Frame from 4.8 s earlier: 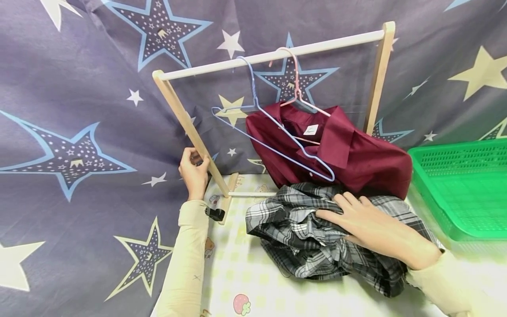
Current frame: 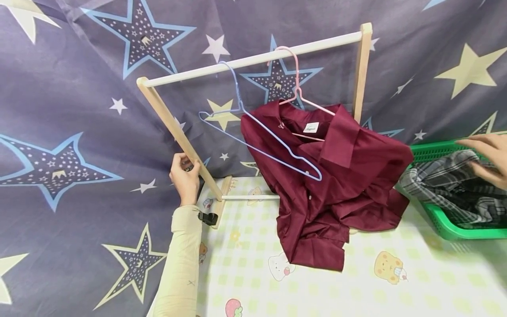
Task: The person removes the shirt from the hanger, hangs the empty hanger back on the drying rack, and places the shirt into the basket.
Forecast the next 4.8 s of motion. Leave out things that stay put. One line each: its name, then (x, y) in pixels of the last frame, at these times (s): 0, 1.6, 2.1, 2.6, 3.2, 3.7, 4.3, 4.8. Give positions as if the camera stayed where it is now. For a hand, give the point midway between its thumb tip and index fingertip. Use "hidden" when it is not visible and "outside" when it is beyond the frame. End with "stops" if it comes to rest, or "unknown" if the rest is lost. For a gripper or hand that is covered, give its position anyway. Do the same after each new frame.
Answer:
gray plaid shirt: (459, 188) (461, 182) (470, 182) (466, 184) (430, 181) stops
right hand: (455, 147) (424, 189) (438, 209) (428, 171) (403, 133) (361, 134) (344, 137) (346, 133)

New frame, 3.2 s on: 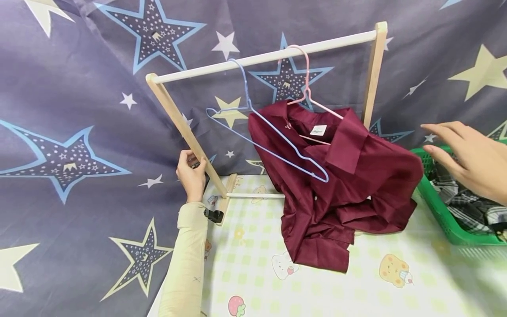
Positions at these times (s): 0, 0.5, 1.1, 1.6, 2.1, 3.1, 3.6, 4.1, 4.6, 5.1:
maroon shirt: (333, 180) (333, 180) (328, 181) (328, 181) (334, 176) (332, 192) (330, 201) (326, 208) (323, 212) (323, 214)
pink wire hanger: (307, 100) (307, 100) (308, 101) (308, 101) (317, 90) (321, 124) (320, 141) (318, 155) (315, 168) (311, 175)
left hand: (195, 155) (194, 154) (195, 154) (195, 155) (195, 155) (194, 154) (190, 155) (219, 160) (253, 167) (267, 177)
right hand: (413, 136) (371, 135) (353, 138) (356, 134) (370, 129) (370, 161) (367, 173) (361, 185) (357, 196) (354, 206)

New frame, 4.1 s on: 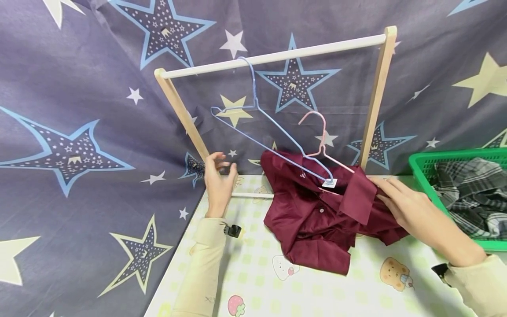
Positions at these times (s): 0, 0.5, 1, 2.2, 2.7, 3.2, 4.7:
maroon shirt: (329, 210) (325, 214) (325, 216) (322, 222) (323, 223) stops
pink wire hanger: (322, 157) (319, 169) (314, 176) (301, 194) (300, 194) (296, 192) (293, 201)
left hand: (223, 159) (256, 166) (270, 178) (280, 196) (289, 192) (294, 190) (288, 194)
right hand: (365, 188) (361, 198) (357, 208) (349, 216) (345, 216) (341, 218) (338, 226)

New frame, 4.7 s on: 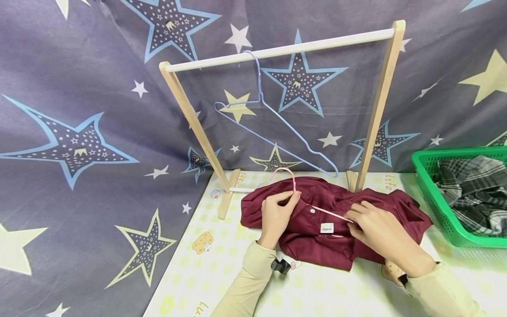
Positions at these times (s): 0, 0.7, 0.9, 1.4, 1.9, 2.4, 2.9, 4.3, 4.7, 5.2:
pink wire hanger: (295, 197) (293, 195) (291, 193) (289, 190) (288, 190) (287, 190) (289, 190) (300, 194) (307, 192) (319, 189)
left hand: (291, 190) (288, 189) (287, 187) (285, 185) (284, 184) (283, 183) (285, 183) (288, 191) (284, 194) (277, 198)
right hand: (341, 222) (355, 228) (359, 227) (368, 227) (370, 228) (369, 231) (357, 221) (351, 213) (361, 212) (376, 210)

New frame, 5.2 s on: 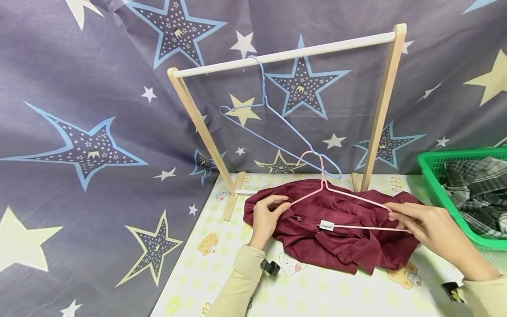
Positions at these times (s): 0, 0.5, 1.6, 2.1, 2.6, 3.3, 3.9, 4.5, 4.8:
maroon shirt: (332, 225) (333, 224) (341, 222) stops
pink wire hanger: (324, 190) (335, 187) (362, 184) (367, 180) (389, 163) (378, 173) (376, 172) (376, 172) (375, 165)
left hand: (283, 199) (278, 201) (270, 198) (279, 206) (275, 208) (252, 191) (212, 163) (212, 158) (212, 157)
right hand: (382, 211) (396, 206) (430, 197) (439, 196) (460, 191) (445, 198) (440, 197) (437, 198) (438, 194)

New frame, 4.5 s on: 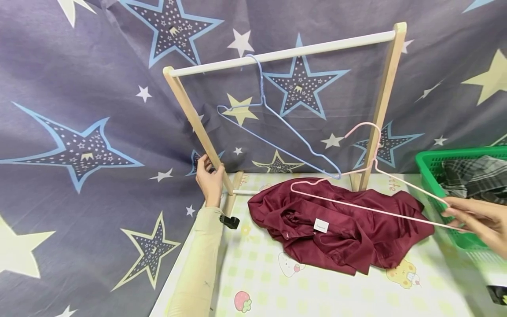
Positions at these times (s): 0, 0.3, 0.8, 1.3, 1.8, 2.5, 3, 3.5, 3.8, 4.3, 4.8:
maroon shirt: (339, 225) (339, 225) (339, 225) (339, 225) (339, 225) (339, 225) (339, 225) (339, 225) (339, 225) (336, 224) (328, 224)
pink wire hanger: (374, 172) (374, 165) (382, 142) (391, 117) (381, 88) (354, 97) (355, 96) (361, 98) stops
right hand: (435, 198) (436, 194) (438, 182) (446, 164) (427, 145) (394, 151) (402, 168) (390, 197) (378, 207) (373, 217) (375, 209)

